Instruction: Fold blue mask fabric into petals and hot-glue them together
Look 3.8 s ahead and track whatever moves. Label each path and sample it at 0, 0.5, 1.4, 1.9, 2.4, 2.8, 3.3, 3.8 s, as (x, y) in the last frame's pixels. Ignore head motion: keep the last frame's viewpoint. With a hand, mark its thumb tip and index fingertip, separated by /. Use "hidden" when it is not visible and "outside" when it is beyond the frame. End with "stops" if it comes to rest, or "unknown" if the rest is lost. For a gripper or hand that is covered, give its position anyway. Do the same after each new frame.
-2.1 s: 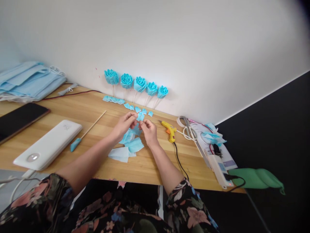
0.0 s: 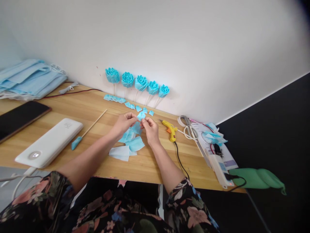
left hand: (139, 119)/(136, 122) (142, 120)/(140, 122) (141, 120)/(138, 122) (141, 120)/(137, 121) (141, 120)/(138, 121) (142, 120)/(138, 122) (142, 121)/(139, 122) (143, 124)/(140, 124)
right hand: (143, 119)/(142, 123) (146, 118)/(145, 123) (143, 118)/(141, 122) (141, 120)/(141, 122) (143, 120)/(142, 123) (143, 119)/(142, 122) (153, 115)/(147, 115) (150, 115)/(148, 117)

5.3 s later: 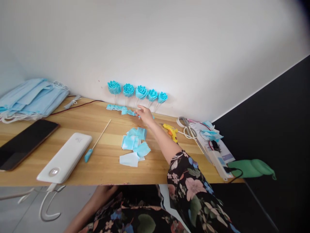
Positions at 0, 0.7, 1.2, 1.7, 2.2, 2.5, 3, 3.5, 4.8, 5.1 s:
bunch of blue and white mask fabric pieces: (134, 145) (134, 145) (134, 145) (145, 155) (140, 142) (138, 142) (134, 141) (140, 142) (142, 138) (139, 133)
blue mask fabric square: hidden (140, 134) (157, 131) (158, 136) (162, 138) (153, 155) stops
blue and white mask fabric piece: hidden hidden hidden hidden hidden hidden hidden (138, 136) (152, 123) (157, 134)
left hand: (121, 182)/(123, 184) (121, 194)/(129, 201) (140, 176)/(144, 171) (148, 142)/(145, 121) (141, 134)/(142, 122) (139, 132)/(137, 122) (137, 132)/(137, 124) (138, 129)/(139, 124) (141, 137)/(143, 118) (139, 132)/(140, 117)
right hand: (136, 109)/(136, 107) (144, 131)/(144, 129) (161, 126)/(162, 124) (161, 129)/(159, 125) (167, 130)/(164, 129) (153, 139)/(149, 136) (135, 143)/(136, 143) (146, 133)/(143, 128) (159, 123)/(160, 116) (162, 123)/(158, 120)

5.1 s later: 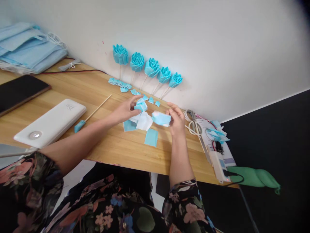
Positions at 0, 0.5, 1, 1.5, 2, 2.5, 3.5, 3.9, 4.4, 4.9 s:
bunch of blue and white mask fabric pieces: (141, 115) (141, 112) (141, 114) (139, 121) (136, 119) (142, 115) (157, 109) (142, 116) (156, 108) (171, 105)
blue and white mask fabric piece: (161, 118) (149, 131) stops
left hand: (141, 113)/(145, 97) (142, 109)/(142, 95) (142, 111)/(147, 98) (144, 113)/(150, 105) (141, 111)/(149, 108) (145, 111)/(149, 105) (145, 109)/(147, 99) (144, 106)/(143, 94) (142, 115)/(145, 96) (141, 114)/(144, 97)
right hand: (169, 108)/(166, 104) (149, 113)/(150, 106) (170, 108)/(170, 108) (151, 112)/(148, 113) (150, 112)/(149, 113) (162, 107)/(162, 110) (160, 109)/(162, 102) (144, 116)/(144, 105) (158, 109)/(159, 105) (172, 106)/(170, 105)

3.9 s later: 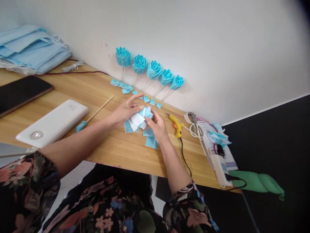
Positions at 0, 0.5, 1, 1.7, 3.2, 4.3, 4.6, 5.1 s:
bunch of blue and white mask fabric pieces: (143, 117) (157, 110) (173, 107) (166, 111) (183, 120) (173, 134) (146, 143) (147, 142)
blue mask fabric square: (152, 142) (152, 142) (152, 142) (152, 142) (152, 142) (142, 111) (141, 108) (146, 114)
blue and white mask fabric piece: (148, 133) (148, 133) (148, 133) (148, 133) (153, 127) hidden hidden hidden
left hand: (146, 108)/(145, 95) (144, 116)/(146, 98) (142, 115)/(146, 98) (141, 111)/(144, 101) (146, 124)/(143, 125) (139, 104)/(136, 107) (139, 104)/(138, 106) (142, 103)/(143, 112)
right hand: (145, 117)/(146, 106) (160, 110)/(160, 107) (174, 108)/(171, 107) (170, 109)/(169, 107) (184, 118)/(176, 118) (178, 131)/(173, 123) (154, 135)/(158, 121) (167, 119)/(161, 113)

